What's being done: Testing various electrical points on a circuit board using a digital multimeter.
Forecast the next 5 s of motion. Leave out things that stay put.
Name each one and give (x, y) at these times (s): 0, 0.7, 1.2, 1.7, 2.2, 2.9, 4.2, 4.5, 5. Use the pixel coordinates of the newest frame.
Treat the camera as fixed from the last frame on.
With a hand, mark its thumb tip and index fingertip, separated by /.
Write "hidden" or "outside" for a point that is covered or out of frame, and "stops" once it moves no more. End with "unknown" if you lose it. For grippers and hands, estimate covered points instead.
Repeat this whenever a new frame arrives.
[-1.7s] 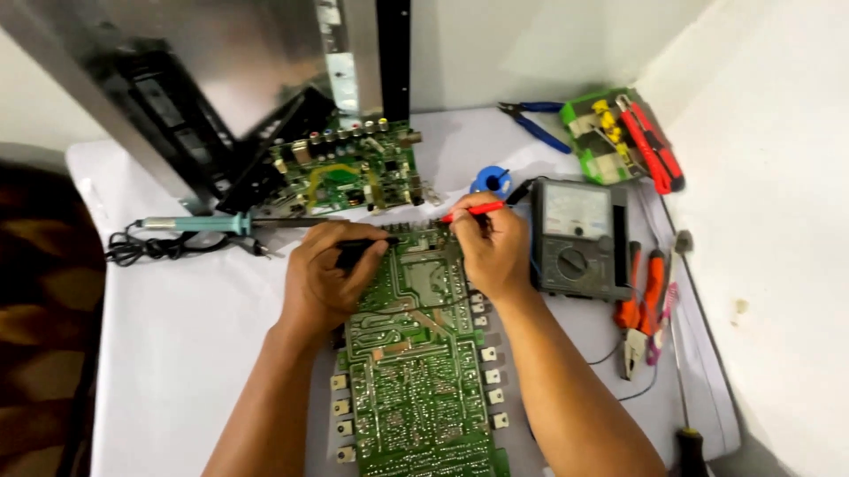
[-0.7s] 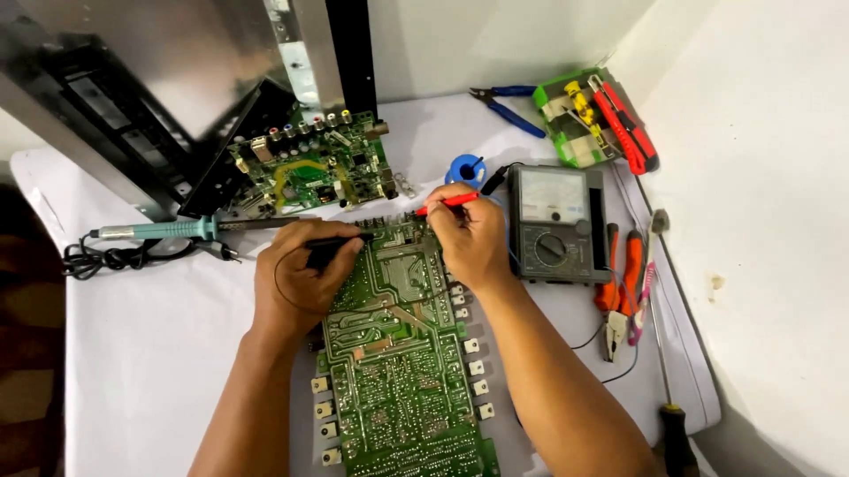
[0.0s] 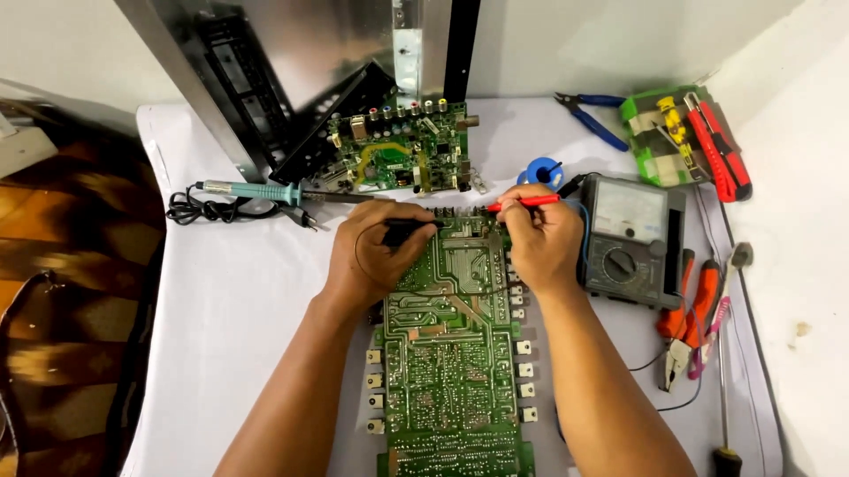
black multimeter probe: (413, 224) (412, 223) (350, 203) (427, 248) (434, 249) (438, 254) (448, 245) stops
left hand: (431, 226)/(430, 218) (431, 225)/(430, 216) (369, 198)/(359, 193) (448, 246)/(449, 234) (456, 250)/(464, 235) (458, 257)/(464, 235) (452, 250)/(463, 235) stops

